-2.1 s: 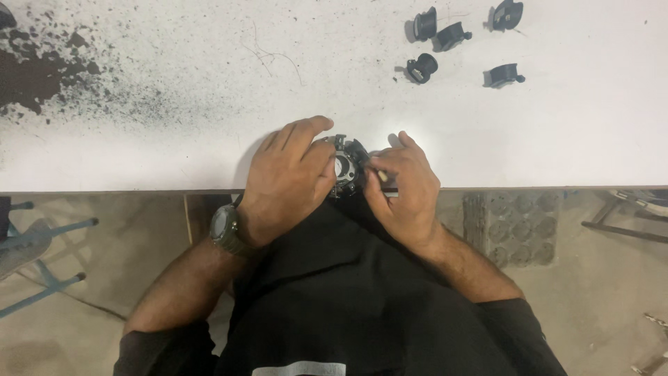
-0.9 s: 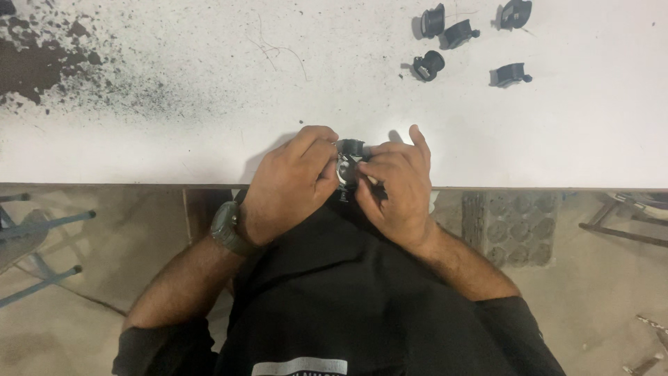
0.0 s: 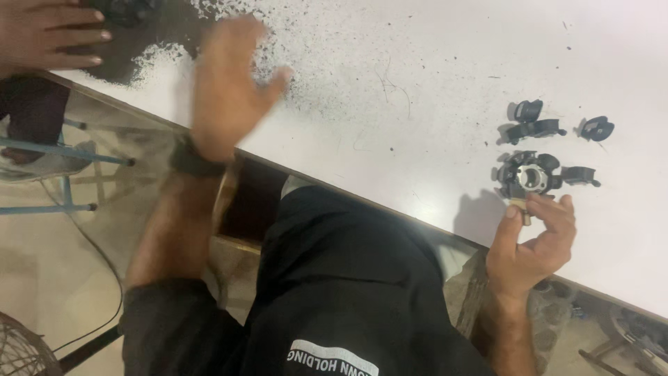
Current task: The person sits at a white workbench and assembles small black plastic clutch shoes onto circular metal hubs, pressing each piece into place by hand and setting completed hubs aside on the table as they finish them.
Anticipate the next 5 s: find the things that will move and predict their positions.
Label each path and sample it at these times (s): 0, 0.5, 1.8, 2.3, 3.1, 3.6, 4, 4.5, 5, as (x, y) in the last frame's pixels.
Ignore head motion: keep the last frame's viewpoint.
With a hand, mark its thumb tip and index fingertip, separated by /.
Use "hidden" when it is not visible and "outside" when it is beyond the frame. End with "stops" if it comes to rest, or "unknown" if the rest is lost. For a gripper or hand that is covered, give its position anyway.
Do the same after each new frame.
round black hub with metal center: hidden (304, 23) (395, 181) (395, 179) (394, 180) (394, 185) (393, 185) (395, 191) (393, 192)
small blade with taped handle: (518, 206) (497, 198) (427, 197) (423, 193) (418, 197) (432, 197) (434, 197) (428, 204) (418, 204)
left hand: (291, 65)/(269, 24) (337, 40)/outside (398, 178)/(400, 169) (401, 178)/(400, 172) (395, 173)/(392, 165) (396, 179)/(394, 166) (394, 173)/(403, 162) (395, 175)/(399, 165) (384, 185)/(390, 176)
right hand: (512, 207)/(526, 205) (497, 205)/(509, 201) (418, 192)/(427, 181) (415, 190)/(422, 179) (415, 194)/(420, 186) (423, 193)/(432, 185) (422, 194)/(433, 185) (418, 199)/(427, 191) (408, 202)/(417, 196)

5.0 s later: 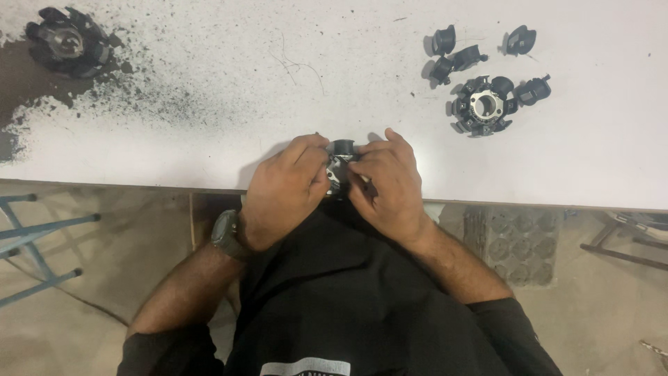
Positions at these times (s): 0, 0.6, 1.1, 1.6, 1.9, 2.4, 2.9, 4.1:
round black hub with metal center: (338, 169) (370, 144) (431, 86) stops
round black hub with metal center: (68, 43) (68, 43) (179, 77) (333, 154) stops
small blade with taped handle: (361, 175) (393, 153) (420, 138) (415, 159) (379, 168) (362, 163) stops
left hand: (321, 168)/(323, 157) (288, 155)/(282, 141) (203, 112)/(93, 15) (344, 190)/(338, 101) (341, 169)/(339, 150) (330, 155)/(327, 147) (335, 154)/(327, 152) (338, 153)/(330, 151)
right hand: (352, 176)/(355, 169) (388, 144)/(390, 139) (422, 147)/(434, 140) (416, 165)/(428, 157) (373, 170)/(383, 156) (354, 162)/(356, 150) (357, 160)/(360, 150) (358, 162)/(362, 151)

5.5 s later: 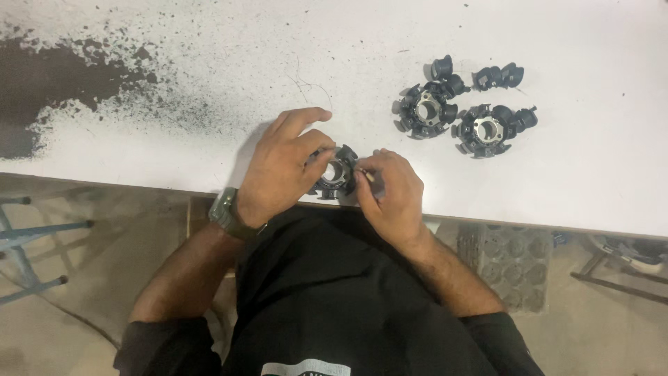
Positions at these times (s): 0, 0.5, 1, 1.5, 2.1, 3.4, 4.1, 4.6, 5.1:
round black hub with metal center: (486, 129) (486, 129) (486, 129) (486, 129) (486, 129) (495, 158) outside stops
round black hub with metal center: (427, 110) (427, 110) (427, 110) (427, 110) (427, 110) (456, 157) outside stops
round black hub with metal center: (332, 171) (334, 175) (335, 179) (336, 178) (337, 181) (440, 147) outside stops
small blade with taped handle: (367, 175) (366, 179) (360, 182) (359, 182) (356, 185) (546, 161) (653, 187) (646, 149) (622, 86)
left hand: (331, 158)/(330, 150) (331, 162)/(330, 156) (327, 164)/(321, 162) (325, 163)/(320, 163) (321, 177)/(315, 173) (475, 183)/(505, 117) (522, 124)/(527, 25) outside outside
right hand: (359, 172)/(364, 164) (357, 176)/(360, 167) (349, 180)/(352, 172) (349, 180)/(352, 172) (348, 182)/(348, 176) (509, 181)/(533, 162) (625, 200)/(629, 192) (621, 175)/(621, 166) (601, 118)/(601, 103)

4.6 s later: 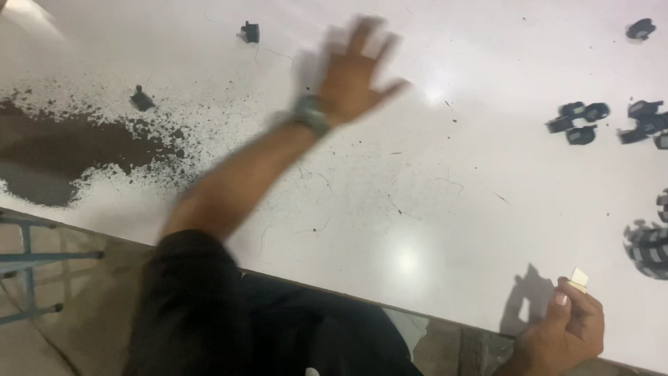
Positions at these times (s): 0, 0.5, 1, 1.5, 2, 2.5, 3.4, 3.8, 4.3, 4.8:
small blade with taped handle: (578, 279) (537, 222) (463, 245) (410, 258) (372, 271) (351, 269) (349, 286) (361, 289) (346, 329) (339, 324)
small black shoe with thin wire: (249, 32) (249, 32) (273, 134) (300, 257) (328, 272) (331, 278) (332, 295) stops
left hand: (402, 85)/(388, 33) (230, 42)/(193, 16) (357, 216)/(364, 185) (280, 277)/(296, 246) (323, 291)/(333, 261) (306, 301)/(330, 286) (322, 301)/(320, 291) (309, 321)/(301, 303) (320, 307)/(319, 300) (319, 309)/(316, 306)
right hand: (557, 300)/(558, 291) (522, 247)/(522, 233) (452, 266)/(454, 251) (409, 278)/(405, 269) (356, 302)/(363, 281) (334, 298)/(347, 280) (327, 308)/(344, 296) (338, 314)/(348, 302) (339, 321)/(342, 318) (336, 319)/(339, 321)

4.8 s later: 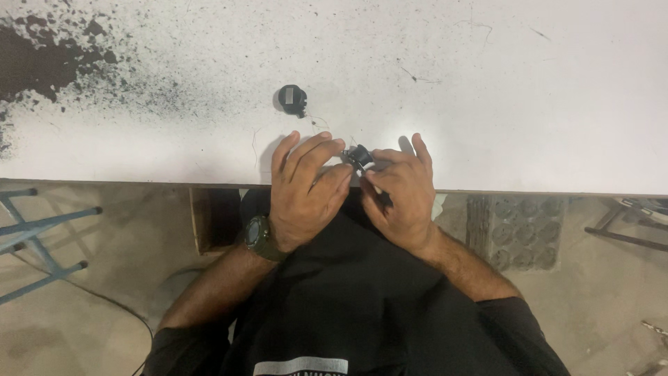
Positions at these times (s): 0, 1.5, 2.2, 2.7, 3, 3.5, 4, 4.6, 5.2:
small blade with taped handle: (371, 182) (395, 145) (374, 145) (374, 147) (391, 155) (376, 177) (417, 138) (376, 142) (382, 185)
small black shoe with thin wire: (358, 158) (361, 156) (357, 161) (358, 165) (367, 163) (374, 164) (444, 83) stops
small black shoe with thin wire: (292, 100) (292, 100) (292, 100) (292, 100) (292, 100) (292, 100) (306, 99) (357, 157) (364, 158)
left hand: (347, 172)/(345, 168) (343, 158)/(338, 141) (332, 163)/(332, 163) (338, 165)/(337, 161) (347, 170)/(343, 167) (359, 173)/(356, 167) (321, 108)/(309, 104) (348, 178)/(359, 159) (351, 176)/(352, 172)
right hand: (366, 180)/(371, 177) (383, 169)/(382, 157) (353, 178)/(369, 159) (356, 183)/(367, 159) (377, 181)/(380, 164) (377, 186)/(380, 182) (416, 155)/(409, 146) (358, 176)/(370, 151) (373, 184)/(381, 174)

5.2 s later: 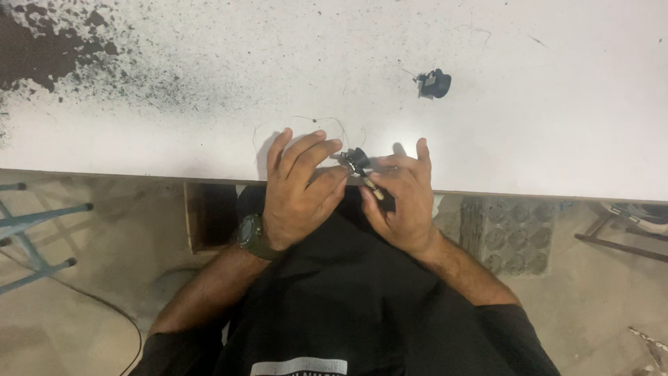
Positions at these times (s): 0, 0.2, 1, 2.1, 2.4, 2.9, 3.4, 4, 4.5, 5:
small blade with taped handle: (374, 188) (371, 189) (364, 185) (373, 144) (367, 147) (385, 158) (365, 172) (494, 146) (425, 104) (286, 230)
small black shoe with thin wire: (356, 160) (357, 160) (355, 160) (354, 162) (348, 165) (356, 161) (358, 159) (435, 109) (435, 109) hidden
left hand: (343, 178)/(344, 174) (342, 178)/(342, 175) (343, 171)/(342, 168) (335, 168)/(335, 164) (336, 177)/(338, 169) (339, 169)/(331, 168) (344, 170)/(338, 167) (390, 145)/(389, 99) (154, 146)/(128, 114) unknown
right hand: (365, 187)/(373, 176) (365, 184)/(371, 177) (363, 186)/(364, 185) (353, 177)/(364, 158) (346, 181)/(359, 160) (370, 179)/(375, 169) (366, 183)/(365, 176) (490, 155)/(518, 141) (426, 119)/(433, 107) (294, 228)/(297, 220)

